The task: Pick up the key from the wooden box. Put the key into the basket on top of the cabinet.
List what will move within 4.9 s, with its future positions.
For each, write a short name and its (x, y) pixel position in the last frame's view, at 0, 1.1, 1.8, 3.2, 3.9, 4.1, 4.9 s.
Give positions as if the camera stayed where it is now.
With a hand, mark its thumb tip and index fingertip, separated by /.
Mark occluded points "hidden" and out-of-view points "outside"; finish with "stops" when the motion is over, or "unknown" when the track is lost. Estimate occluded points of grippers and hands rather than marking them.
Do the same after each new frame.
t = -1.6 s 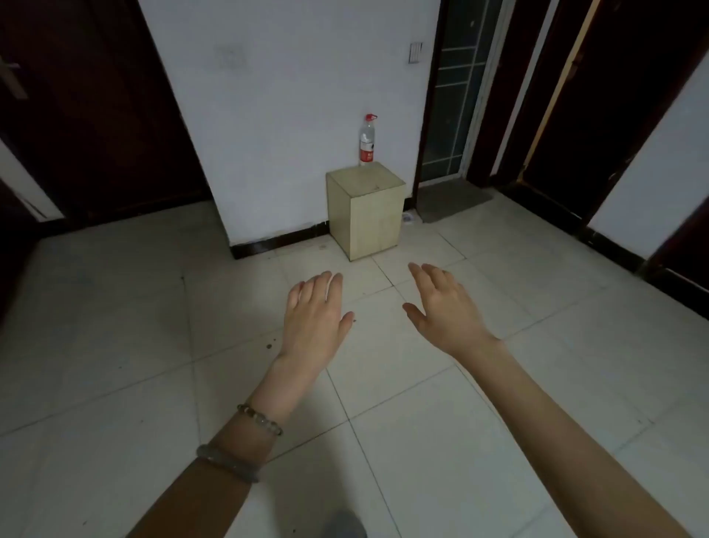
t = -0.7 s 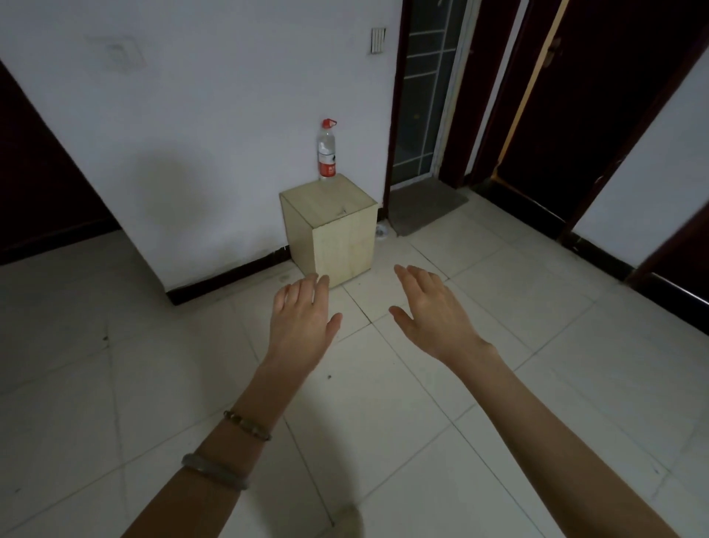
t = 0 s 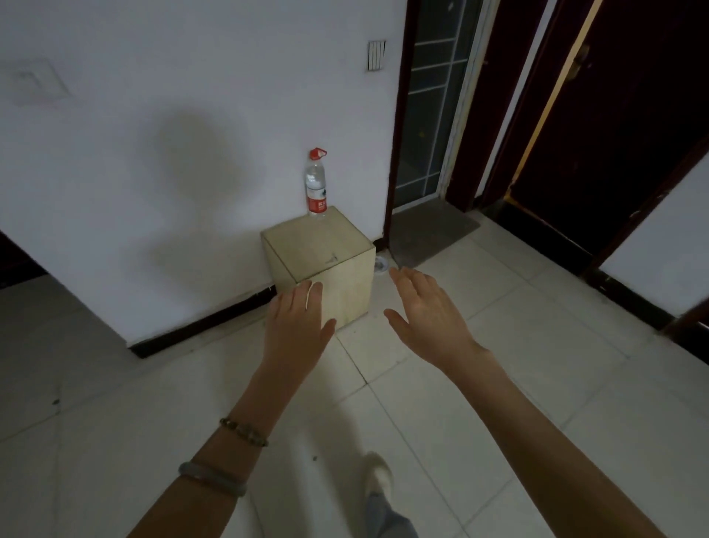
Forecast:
small silver key: (331, 260) (331, 260) (331, 260) (330, 258) (327, 230) (315, 204) (275, 184)
left hand: (333, 320)/(315, 285) (333, 191)/(320, 176) (316, 212)/(303, 200) (330, 280)/(316, 265) (317, 251)/(302, 242) (305, 225)/(288, 219) (264, 206)/(236, 208)
right hand: (386, 309)/(394, 266) (356, 167)/(355, 150) (339, 179)/(333, 169) (332, 252)/(336, 253) (327, 228)/(327, 229) (314, 201)/(315, 201) (266, 170)/(268, 173)

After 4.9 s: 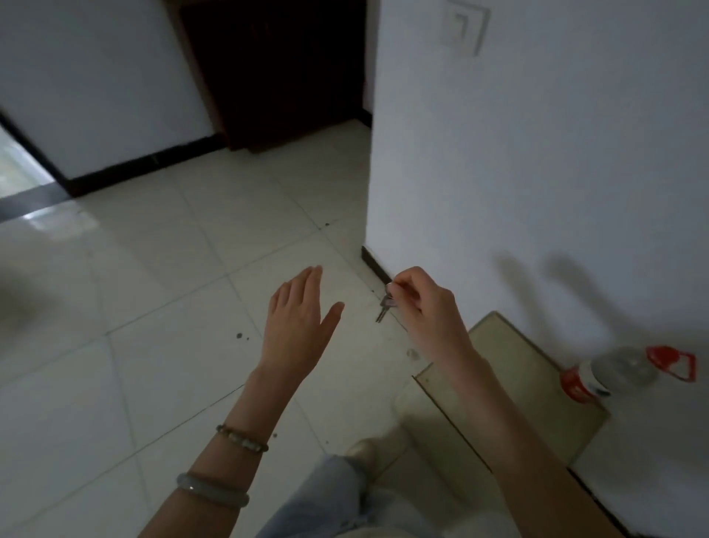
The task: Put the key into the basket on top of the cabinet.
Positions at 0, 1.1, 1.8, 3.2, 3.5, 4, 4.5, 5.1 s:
small silver key: (384, 307) (229, 143) (237, 69) outside outside outside outside outside
left hand: (338, 304)/(316, 270) (181, 157)/(161, 138) (208, 80)/(196, 68) (279, 2)/outside outside outside outside outside
right hand: (392, 285)/(392, 289) (232, 127)/(234, 132) (238, 58)/(241, 62) outside outside outside outside outside

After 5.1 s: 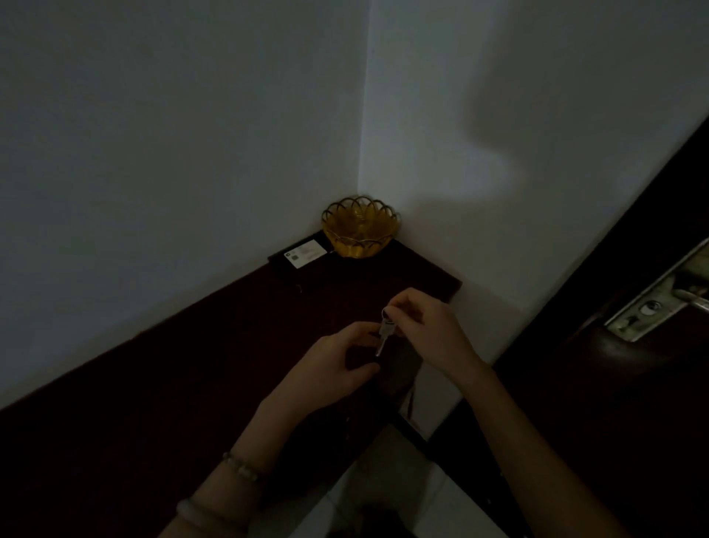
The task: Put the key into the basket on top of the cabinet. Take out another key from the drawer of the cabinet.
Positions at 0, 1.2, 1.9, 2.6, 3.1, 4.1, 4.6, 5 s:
small silver key: (384, 334) (374, 214) (361, 239) (364, 233) (364, 233) hidden hidden hidden
left hand: (377, 365)/(385, 323) (366, 270)/(349, 231) (364, 274)/(348, 234) (359, 260)/(337, 217) (435, 317)/(420, 262) unknown
right hand: (385, 308)/(384, 311) (373, 205)/(372, 206) (364, 225)/(364, 231) (385, 244)/(386, 212) (470, 309)/(489, 266) unknown

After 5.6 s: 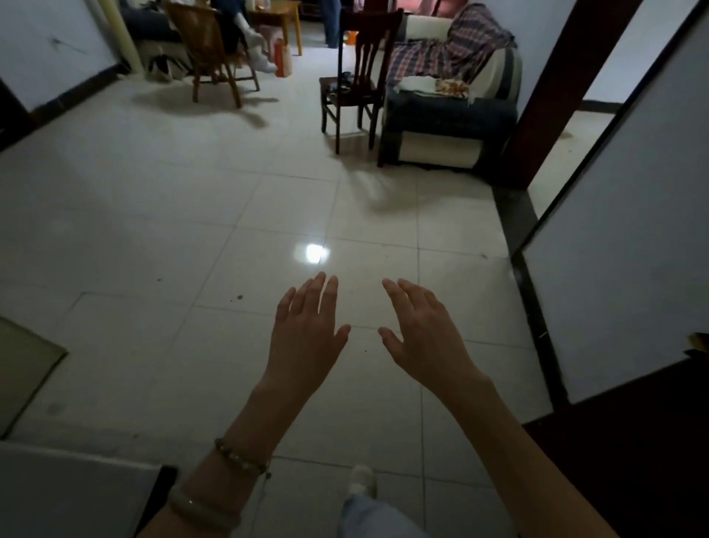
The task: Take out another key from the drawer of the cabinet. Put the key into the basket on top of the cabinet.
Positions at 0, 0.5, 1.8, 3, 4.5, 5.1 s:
long brass key: hidden hidden outside outside outside (700, 250)
left hand: (347, 327)/(329, 279) (427, 234)/(422, 196) (660, 199)/(699, 176) outside outside outside
right hand: (379, 327)/(387, 278) (450, 237)/(465, 205) (664, 204)/outside outside outside outside

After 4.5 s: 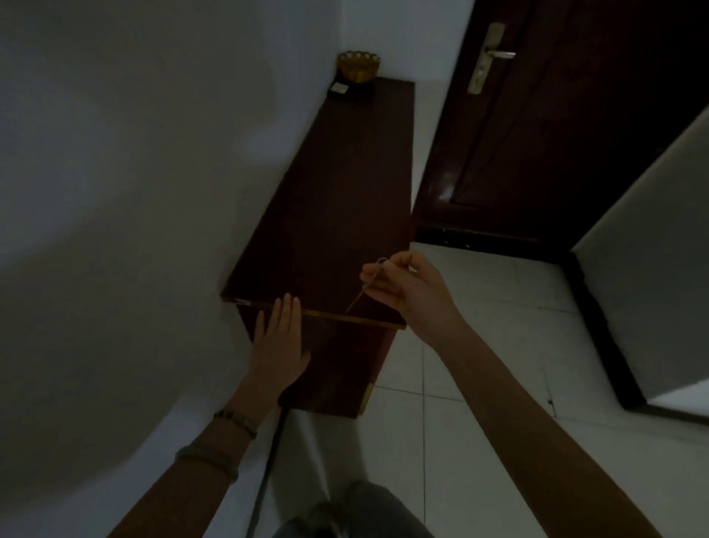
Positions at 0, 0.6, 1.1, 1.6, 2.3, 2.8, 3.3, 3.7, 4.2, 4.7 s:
long brass key: (363, 288) (511, 319) (694, 317) (694, 269) (578, 151) (518, 105) (466, 72) (422, 54) (385, 45) (356, 66)
left hand: (310, 349)/(293, 298) (463, 343)/(461, 280) (622, 340)/(628, 282) (634, 294)/(636, 243) (550, 169)/(549, 135) (502, 121)/(497, 93) (457, 87)/(450, 61) (413, 74)/(404, 48) (383, 67)/(371, 41) (370, 68)/(357, 46)
right hand: (385, 264)/(385, 266) (542, 290)/(536, 295) outside outside (595, 126)/(595, 127) (528, 84)/(527, 86) (471, 52)/(471, 54) (425, 36)/(426, 36) (386, 29)/(388, 27) (354, 57)/(357, 53)

